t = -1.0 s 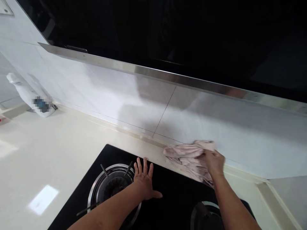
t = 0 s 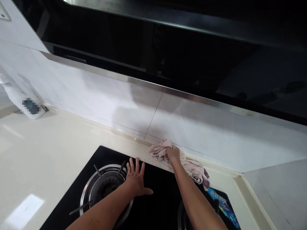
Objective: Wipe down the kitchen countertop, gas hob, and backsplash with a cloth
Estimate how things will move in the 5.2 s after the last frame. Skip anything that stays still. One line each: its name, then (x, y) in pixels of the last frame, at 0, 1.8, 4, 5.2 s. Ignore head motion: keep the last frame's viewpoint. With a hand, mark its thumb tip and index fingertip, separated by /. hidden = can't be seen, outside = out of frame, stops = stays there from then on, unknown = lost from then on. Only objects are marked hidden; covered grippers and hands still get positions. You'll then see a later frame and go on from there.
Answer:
pale pink cloth with purple trim: (180, 162) (187, 171) (162, 156) (193, 154)
left hand: (154, 192)/(143, 162) (153, 191)/(142, 161) (152, 190)/(142, 161) (146, 183)/(139, 158)
right hand: (166, 142)/(164, 145) (203, 160)/(209, 162) (156, 151)/(155, 150) (212, 139)/(214, 134)

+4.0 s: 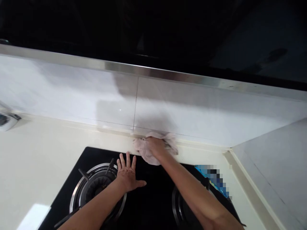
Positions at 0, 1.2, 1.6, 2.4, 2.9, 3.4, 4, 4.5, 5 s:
pale pink cloth with purple trim: (153, 148) (183, 141) (198, 131) (181, 147) (167, 146) (176, 152) (137, 149) (151, 151) (146, 151)
left hand: (146, 184)/(134, 157) (140, 177)/(131, 154) (136, 175)/(128, 154) (140, 177)/(130, 155) (141, 178)/(131, 155) (143, 180)/(132, 155) (143, 182)/(132, 157) (59, 167)/(60, 158) (70, 178)/(73, 166)
right hand: (147, 144)/(146, 143) (199, 123)/(201, 118) (225, 107)/(228, 100) (201, 126)/(200, 128) (175, 131)/(177, 130) (186, 146)/(194, 149) (146, 152)/(145, 148) (173, 154)/(176, 159) (156, 146)/(156, 147)

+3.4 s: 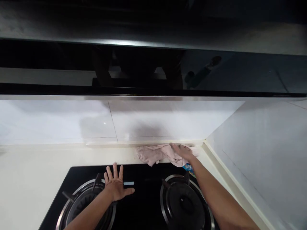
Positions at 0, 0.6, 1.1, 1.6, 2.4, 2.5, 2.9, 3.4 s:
pale pink cloth with purple trim: (162, 154) (124, 159) (139, 158) (134, 159) (85, 149) (86, 152) (98, 160) (103, 155)
left hand: (133, 190)/(121, 167) (133, 191)/(121, 168) (40, 198)/(42, 187) (56, 207)/(59, 194) (58, 208)/(60, 196) (59, 209)/(61, 196) (60, 209)/(63, 196) (51, 214)/(57, 202)
right hand: (169, 147)/(177, 148) (132, 161)/(132, 156) (158, 157)/(163, 160) (142, 152)/(143, 154) (88, 119)/(90, 112) (87, 126)/(87, 123) (102, 155)/(108, 148) (116, 140)/(115, 145)

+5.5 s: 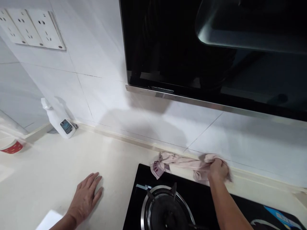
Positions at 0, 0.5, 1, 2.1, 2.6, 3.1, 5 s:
pale pink cloth with purple trim: hidden (159, 150) hidden (188, 166) (186, 167) (200, 173) hidden

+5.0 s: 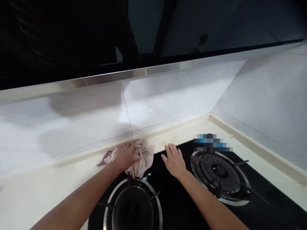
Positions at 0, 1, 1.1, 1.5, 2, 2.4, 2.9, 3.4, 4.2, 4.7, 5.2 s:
pale pink cloth with purple trim: hidden (139, 144) (133, 147) (138, 147) (137, 145) (135, 147) (137, 145) (145, 147) (138, 150) (129, 155) (189, 132)
right hand: (164, 154)/(167, 146) (176, 154)/(172, 150) (176, 154)/(172, 150) (176, 155)/(173, 150) (170, 158)/(167, 150) (166, 166)/(166, 156) (165, 166)/(166, 155) (165, 166)/(166, 155) (165, 161)/(164, 152) (137, 148)/(139, 144) (187, 127)/(193, 125)

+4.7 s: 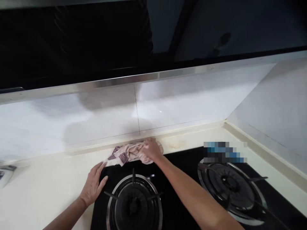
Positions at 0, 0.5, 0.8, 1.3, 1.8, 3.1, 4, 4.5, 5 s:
pale pink cloth with purple trim: (134, 153) (199, 138) (173, 145) (138, 151) (176, 146) (200, 139) (198, 142) (196, 145) (196, 145)
right hand: (143, 148)/(145, 144) (197, 132)/(203, 131) (166, 145)/(171, 140) (141, 139)/(140, 140) (181, 138)/(178, 135) (179, 145)/(180, 147) (172, 141)/(172, 139) (164, 147)/(166, 150) (163, 149)/(166, 152)

